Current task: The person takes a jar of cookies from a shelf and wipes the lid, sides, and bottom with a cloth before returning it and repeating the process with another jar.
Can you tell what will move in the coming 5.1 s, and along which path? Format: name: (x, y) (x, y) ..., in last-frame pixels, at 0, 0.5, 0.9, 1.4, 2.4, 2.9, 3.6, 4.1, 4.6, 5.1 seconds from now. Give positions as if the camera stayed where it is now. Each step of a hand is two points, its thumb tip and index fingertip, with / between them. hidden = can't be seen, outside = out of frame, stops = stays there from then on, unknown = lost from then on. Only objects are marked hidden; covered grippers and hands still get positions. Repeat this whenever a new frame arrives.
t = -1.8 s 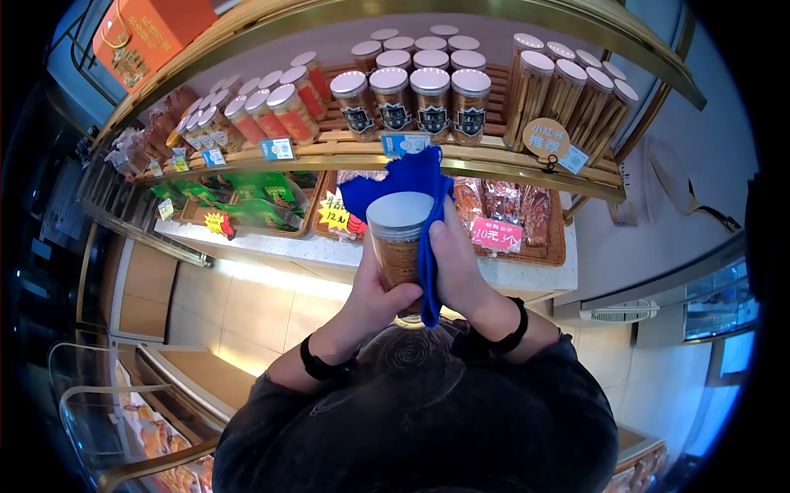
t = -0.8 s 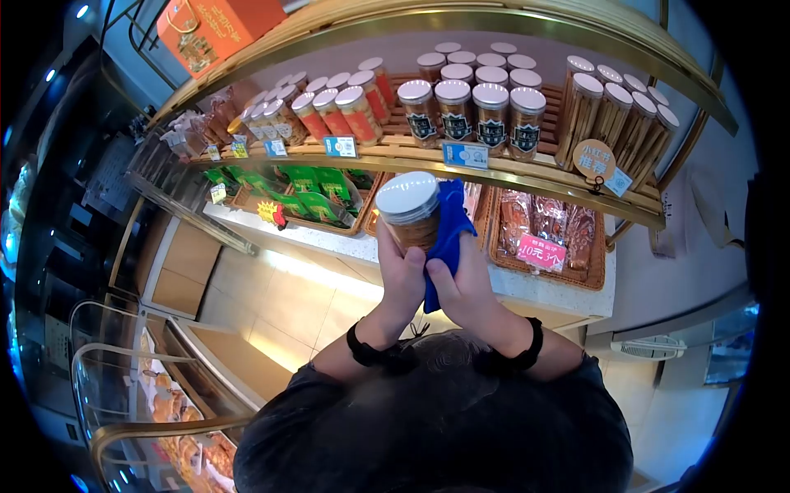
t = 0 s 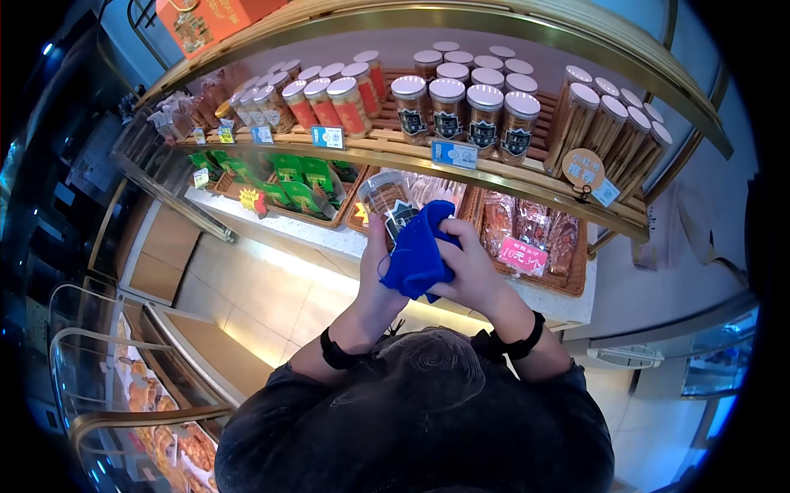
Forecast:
clear cookie jar with silver lid and black label: (394, 212) (393, 216) (376, 207) (383, 229) (456, 342) (464, 343) (450, 317) (445, 302) (464, 269) (477, 271)
blue cleaning cloth: (418, 254) (463, 241) (428, 255) (519, 255) (461, 317) (474, 298) (459, 272) (454, 283) (514, 274) (516, 260)
left hand: (366, 210)/(425, 205) (353, 193)/(408, 189) (338, 196)/(394, 187) (370, 244)/(395, 196) (450, 365)/(469, 315) (470, 355)/(485, 304) (455, 330)/(472, 290) (464, 317)/(475, 274) (471, 311)/(465, 235) (484, 304)/(440, 197)
right hand: (423, 282)/(421, 240) (483, 233)/(471, 208) (424, 268)/(426, 244) (565, 221)/(534, 191) (454, 296)/(439, 295) (462, 258)/(454, 279) (453, 250)/(439, 239) (461, 274)/(458, 250) (549, 230)/(514, 240) (536, 252)/(499, 231)

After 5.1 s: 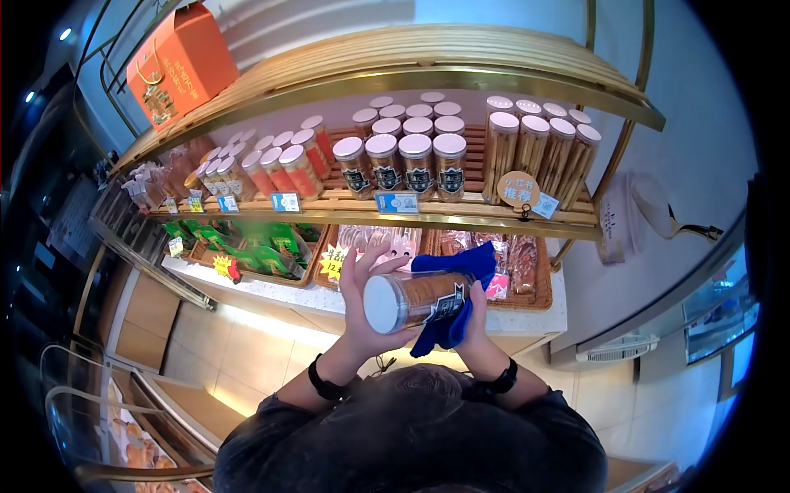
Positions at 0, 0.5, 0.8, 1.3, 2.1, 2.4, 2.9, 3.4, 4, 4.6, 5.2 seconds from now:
clear cookie jar with silver lid and black label: (417, 301) (434, 271) (366, 189) (288, 142) (327, 124) (346, 123) (369, 125) (369, 128) (359, 136) stops
blue cleaning cloth: (458, 286) (460, 279) (456, 289) (441, 292) (407, 293) (400, 292) (396, 291) (393, 291) (396, 295) (402, 296) (416, 291)
left hand: (421, 326)/(367, 243) (432, 299)/(431, 257) (365, 221)/(356, 185) (281, 155)/(269, 134) (322, 117)/(320, 99) (339, 120)/(339, 106) (363, 130)/(372, 119) (362, 126)/(370, 121) (359, 122)/(355, 93) (364, 121)/(359, 93) (159, 269)/(163, 258)
right hand: (474, 275)/(439, 264) (477, 248)/(460, 249) (468, 261)/(461, 259) (455, 265)/(450, 264) (419, 269)/(416, 268) (411, 268)/(409, 268) (407, 270)/(403, 272) (404, 273)/(404, 272) (408, 275)/(405, 277) (414, 275)/(411, 278) (427, 269)/(422, 270)

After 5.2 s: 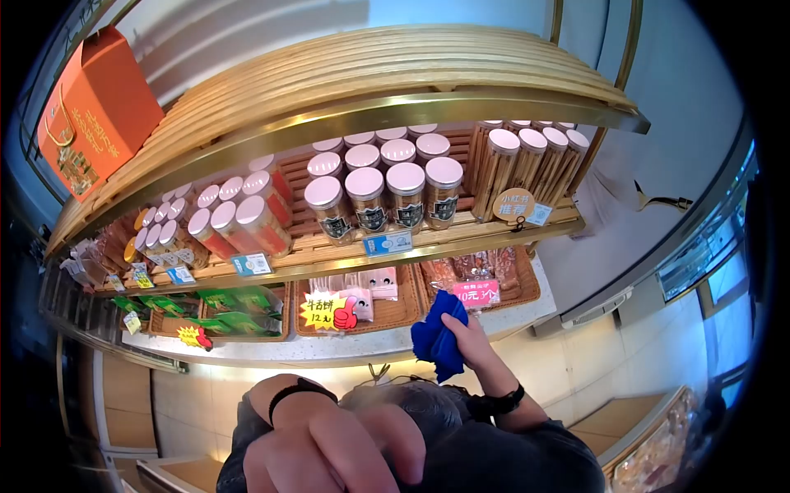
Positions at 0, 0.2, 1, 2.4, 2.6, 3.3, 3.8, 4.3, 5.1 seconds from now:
blue cleaning cloth: (438, 335) (436, 340) (479, 341) (534, 320) (535, 320) (548, 306) (507, 362) (521, 362) (431, 383)
clear cookie jar with silver lid and black label: (422, 129) (422, 129) (422, 129) hidden hidden (406, 313) (427, 374) (442, 376) (381, 446)
right hand: (445, 311)/(436, 311) (440, 315)/(431, 313) (499, 300)/(473, 302) (513, 308)/(521, 302) (511, 308)/(519, 302) (582, 292)/(534, 268) (487, 390)/(503, 359) (501, 379)/(507, 359) (496, 345)/(441, 331)

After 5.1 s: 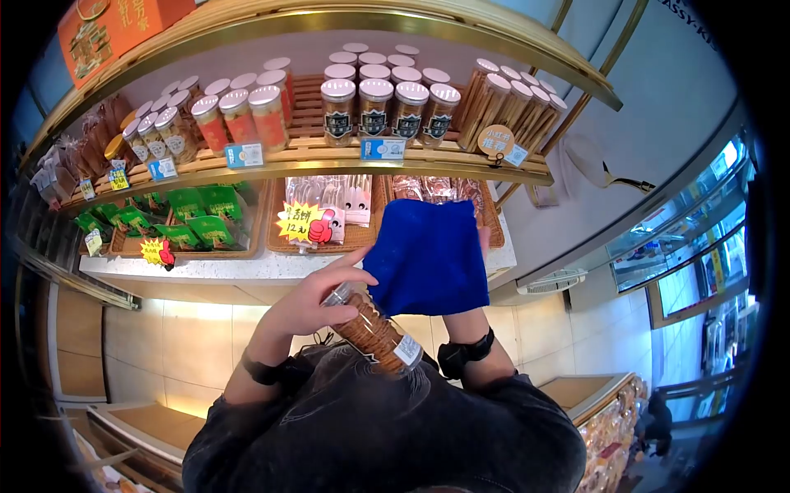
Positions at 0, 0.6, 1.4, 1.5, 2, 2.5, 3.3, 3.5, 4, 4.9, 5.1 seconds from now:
blue cleaning cloth: (427, 258) (393, 267) (363, 248) (373, 263) (475, 239) (492, 250) (415, 306) (414, 304) (431, 297) (431, 296) (436, 319)
clear cookie jar with silver lid and black label: (372, 330) (304, 283) (313, 263) (331, 261) (427, 252) (461, 265) (339, 299) (335, 291) (358, 272) (392, 289) (397, 294)
left hand: (355, 310)/(369, 277) (266, 257)/(280, 248) (290, 272)/(282, 236) (304, 249)/(311, 226) (418, 278)/(405, 230) (445, 297)/(434, 252) (304, 306)/(308, 262) (291, 310)/(284, 259) (318, 290)/(305, 246) (391, 299)/(396, 260) (382, 299)/(387, 262)
right hand: (489, 223)/(442, 201) (468, 256)/(396, 215) (387, 322)/(396, 209) (430, 335)/(404, 224) (495, 251)/(474, 207) (507, 210)/(458, 219) (410, 292)/(389, 256) (400, 272)/(378, 241) (419, 273)/(387, 232) (411, 258)/(387, 273) (401, 270)/(379, 296)

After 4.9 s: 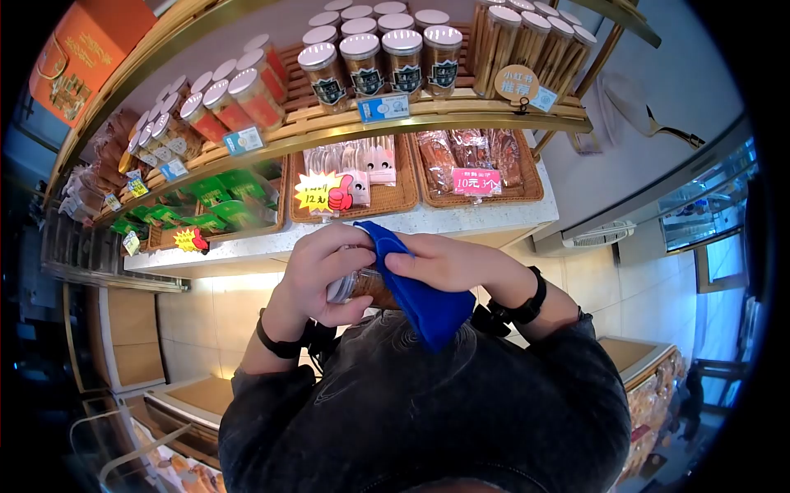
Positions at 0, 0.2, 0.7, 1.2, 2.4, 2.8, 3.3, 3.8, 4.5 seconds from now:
blue cleaning cloth: (420, 291) (439, 307) (424, 282) (426, 256) (442, 203) (437, 186) (425, 198) (427, 220) (382, 227)
clear cookie jar with silver lid and black label: (368, 288) (372, 294) (349, 263) (374, 256) (388, 229) (384, 217) (385, 214) (372, 223) (352, 197)
left hand: (368, 298)/(371, 255) (357, 299)/(360, 258) (324, 260)/(319, 222) (322, 231)/(341, 217) (367, 244)/(341, 210) (358, 234)/(337, 203) (342, 212)/(341, 194) (357, 233)/(331, 192) (369, 225)/(374, 194)
right hand: (387, 252)/(375, 261) (394, 254)/(380, 280) (416, 236)/(387, 233) (414, 251)/(397, 222) (424, 236)/(445, 161) (430, 199)/(440, 150) (439, 173)/(426, 150) (406, 244)/(430, 196) (377, 234)/(378, 179)

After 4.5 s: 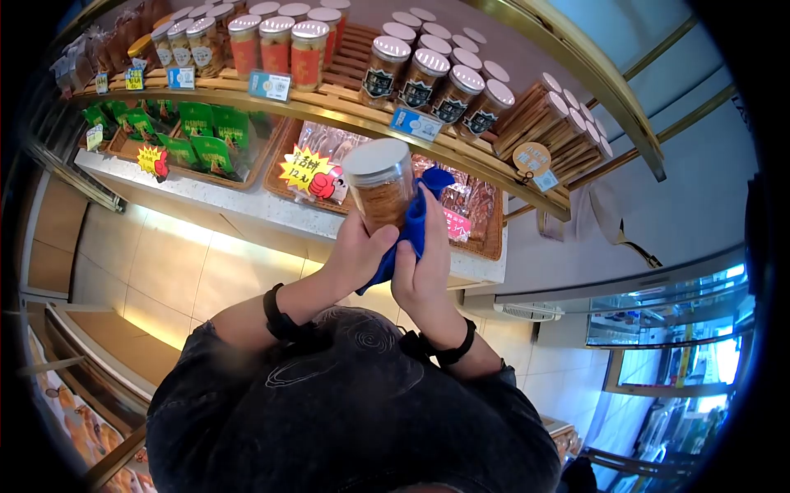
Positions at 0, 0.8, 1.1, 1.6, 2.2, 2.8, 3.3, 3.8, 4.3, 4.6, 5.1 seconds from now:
blue cleaning cloth: (410, 232) (468, 208) (405, 241) (414, 218) (303, 213) (212, 236) (247, 221) (334, 170) (369, 186) (393, 166) (375, 171)
clear cookie jar with silver lid and black label: (384, 192) (425, 226) (414, 199) (388, 290) (301, 278) (214, 302) (243, 292) (325, 263) (344, 265) (357, 258) (351, 249)
left hand: (396, 225)/(399, 199) (409, 220)/(417, 194) (397, 222)/(418, 204) (395, 242)/(422, 245) (298, 222)/(335, 227) (208, 232)/(257, 225) (232, 227)/(274, 224) (305, 207)/(343, 191) (339, 182)/(378, 187) (342, 188)/(384, 186) (340, 182)/(372, 183)
right hand: (400, 236)/(427, 188) (477, 179)/(476, 159) (400, 276)/(403, 229) (420, 244)/(420, 204) (302, 240)/(300, 200) (208, 299)/(194, 256) (241, 290)/(226, 244) (344, 233)/(336, 154) (359, 269)/(342, 212) (403, 237)/(384, 168) (379, 230)/(365, 167)

